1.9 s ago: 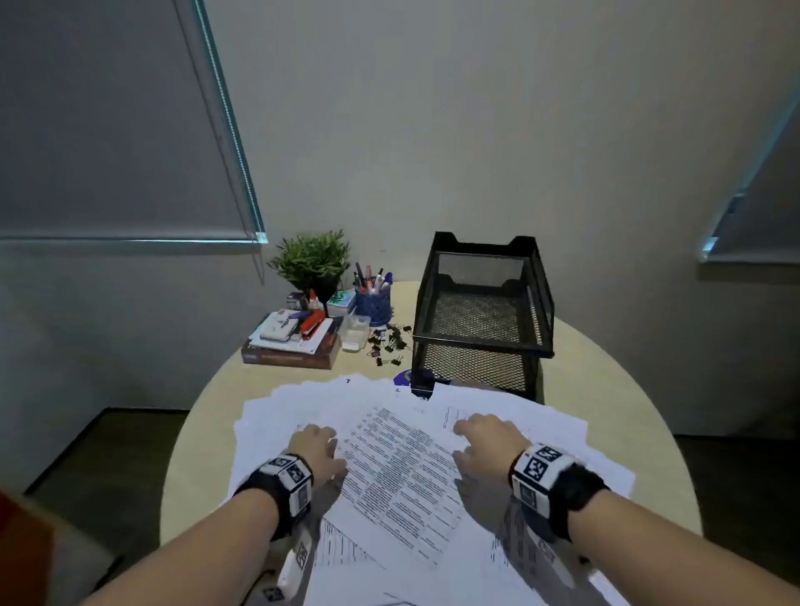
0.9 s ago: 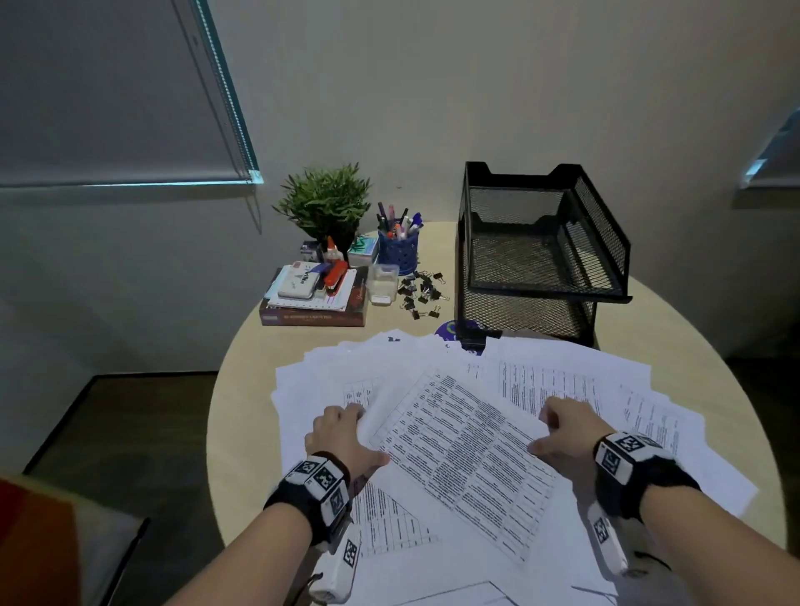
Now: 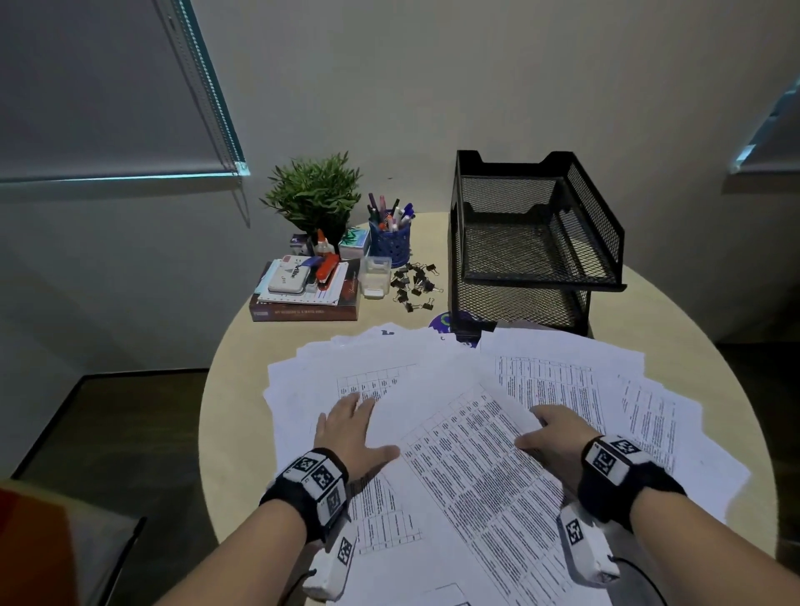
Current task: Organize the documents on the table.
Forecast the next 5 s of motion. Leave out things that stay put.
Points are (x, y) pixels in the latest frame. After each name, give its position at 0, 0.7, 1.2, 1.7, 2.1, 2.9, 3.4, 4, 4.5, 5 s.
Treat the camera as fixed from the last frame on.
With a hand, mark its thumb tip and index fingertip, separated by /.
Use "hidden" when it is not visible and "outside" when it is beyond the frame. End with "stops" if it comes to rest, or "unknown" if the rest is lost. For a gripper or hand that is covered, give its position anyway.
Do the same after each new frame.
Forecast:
stack of printed documents: (488, 481) (480, 448) (476, 456) (466, 466) (449, 455) (390, 429) (423, 433) (448, 444) (467, 424) (487, 355)
left hand: (397, 443)/(369, 391) (346, 428)/(320, 415) (350, 408)/(352, 423) (409, 428)/(387, 419) (391, 415)/(386, 410) (333, 408)/(324, 403) (361, 410)/(348, 403) (413, 420)/(399, 412) (429, 408)/(388, 405) (443, 364)/(441, 351)
right hand: (514, 441)/(519, 432) (548, 428)/(544, 424) (530, 419)/(543, 428) (512, 437)/(554, 437) (525, 445)/(555, 429) (623, 458)/(630, 454) (658, 424)/(658, 421) (594, 407)/(594, 400) (520, 452)/(539, 422) (524, 382)/(523, 368)

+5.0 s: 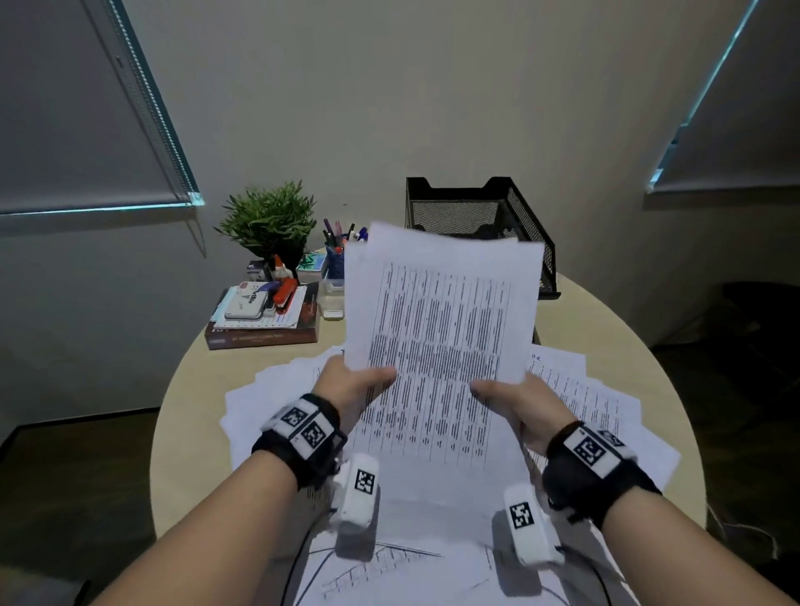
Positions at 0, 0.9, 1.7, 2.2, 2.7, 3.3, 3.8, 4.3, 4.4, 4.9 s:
stack of printed documents: (435, 362) (438, 333) (443, 328) (444, 311) (443, 323) (477, 313) (475, 395) (475, 391) (472, 367) (473, 278)
left hand: (397, 375)/(394, 363) (404, 302)/(386, 279) (399, 306)/(397, 297) (414, 301)/(392, 279) (413, 369)/(394, 375) (423, 393)/(427, 379) (423, 499)/(439, 473) (416, 465)/(426, 446) (416, 432)/(422, 416) (427, 337)/(415, 327)
right hand: (472, 386)/(471, 373) (491, 293)/(502, 284) (537, 242)/(530, 252) (485, 298)/(497, 278) (470, 375)/(480, 383) (515, 381)/(512, 375) (525, 462)/(523, 458) (515, 441)/(524, 434) (518, 416)/(521, 410) (523, 338)/(515, 334)

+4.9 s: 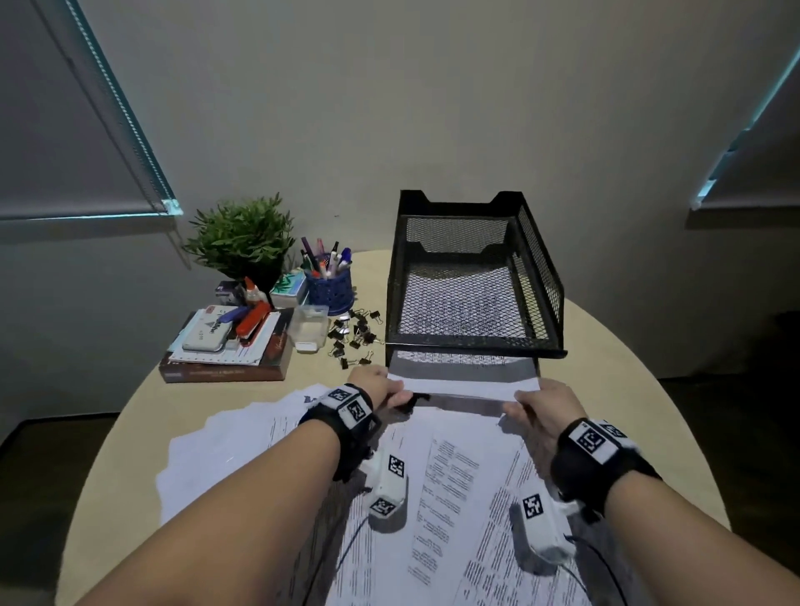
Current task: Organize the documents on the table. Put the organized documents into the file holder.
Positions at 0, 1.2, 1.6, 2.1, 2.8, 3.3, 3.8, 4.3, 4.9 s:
stack of printed documents: (462, 322) (420, 344) stops
stack of printed documents marked HR: (350, 525) (350, 525) (268, 578) outside outside outside outside outside outside
left hand: (401, 391)/(385, 382) (368, 499)/(354, 479) (280, 529)/(244, 490) (277, 557)/(220, 497) (297, 529)/(295, 528) (295, 531)/(291, 502) (293, 530)/(274, 534) (300, 540)/(302, 503) (297, 536)/(299, 511)
right hand: (519, 399)/(511, 393) (499, 528)/(509, 505) outside/(485, 520) outside/(473, 537) (430, 585)/(474, 591) (491, 575)/(500, 589) (489, 571)/(507, 580) (526, 580)/(622, 590) (675, 590)/(664, 566)

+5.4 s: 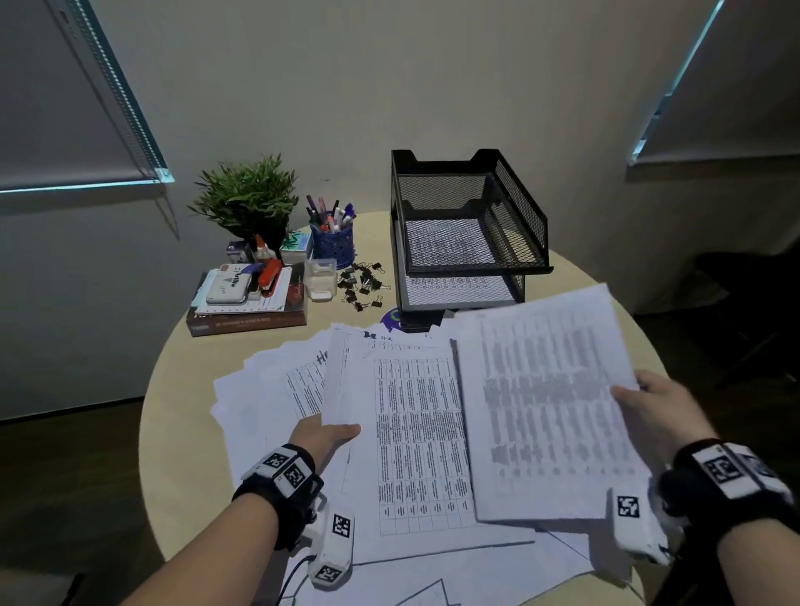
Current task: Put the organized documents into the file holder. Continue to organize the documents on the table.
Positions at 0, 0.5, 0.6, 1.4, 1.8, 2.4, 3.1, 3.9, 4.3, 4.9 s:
stack of printed documents marked HR: (425, 435) (432, 416) (421, 415) (405, 305) (406, 340) (420, 368) (444, 330) (483, 206) (468, 217) (463, 221)
left hand: (358, 432)/(350, 424) (379, 422)/(357, 417) (383, 425)/(365, 418) (356, 321)/(331, 309) (365, 345)/(355, 320) (379, 352)/(366, 310) (402, 377)/(389, 374) (427, 264)/(441, 252) (430, 254)/(411, 250) (415, 309)/(403, 296)
right hand: (614, 390)/(603, 379) (491, 438)/(486, 408) (482, 441)/(473, 412) (446, 324)/(453, 305) (446, 328)/(456, 310) (461, 336)/(471, 322) (470, 395)/(476, 400) (526, 245)/(524, 233) (521, 253)/(518, 248) (510, 303)/(508, 284)

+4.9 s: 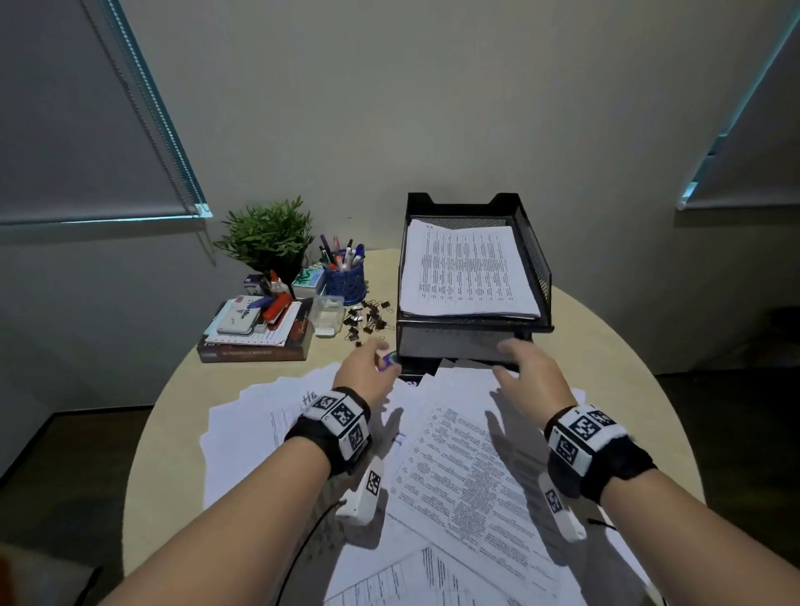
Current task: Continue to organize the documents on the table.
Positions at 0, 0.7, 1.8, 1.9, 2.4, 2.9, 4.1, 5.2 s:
stack of printed documents marked IT: (475, 487) (461, 491) (441, 485) (445, 482) (422, 496) (436, 492) (363, 512) (318, 526)
left hand: (396, 360)/(388, 345) (300, 488)/(258, 454) (280, 455)/(281, 430) (287, 463)/(282, 426) (271, 484)/(270, 426) (280, 495)/(289, 489) (310, 469)/(305, 475) (307, 488)/(302, 448)
right hand: (496, 363)/(499, 341) (420, 545)/(451, 467) (450, 485)/(442, 490) (450, 482)/(442, 487) (395, 495)/(410, 472) (474, 506)/(520, 485) (434, 526)/(473, 504) (406, 504)/(402, 481)

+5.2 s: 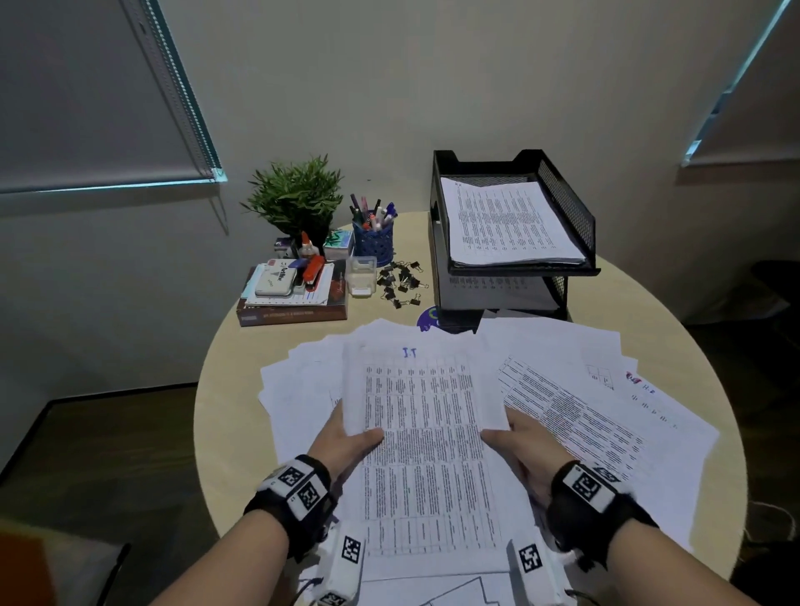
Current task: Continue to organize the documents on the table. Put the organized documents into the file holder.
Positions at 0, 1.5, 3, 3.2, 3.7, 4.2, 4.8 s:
stack of printed documents marked IT: (425, 450) (489, 442) (523, 319) (533, 270) (521, 186) (511, 211) (516, 217)
left hand: (382, 431)/(367, 397) (439, 431)/(434, 417) (469, 389)/(467, 378) (477, 343)/(471, 326) (468, 236)/(461, 224) (467, 251)/(459, 253) (444, 396)/(424, 372)
right hand: (480, 437)/(470, 419) (544, 443)/(538, 419) (556, 387)/(556, 377) (573, 332)/(570, 323) (571, 245)/(564, 235) (558, 248)/(572, 251) (548, 396)/(556, 370)

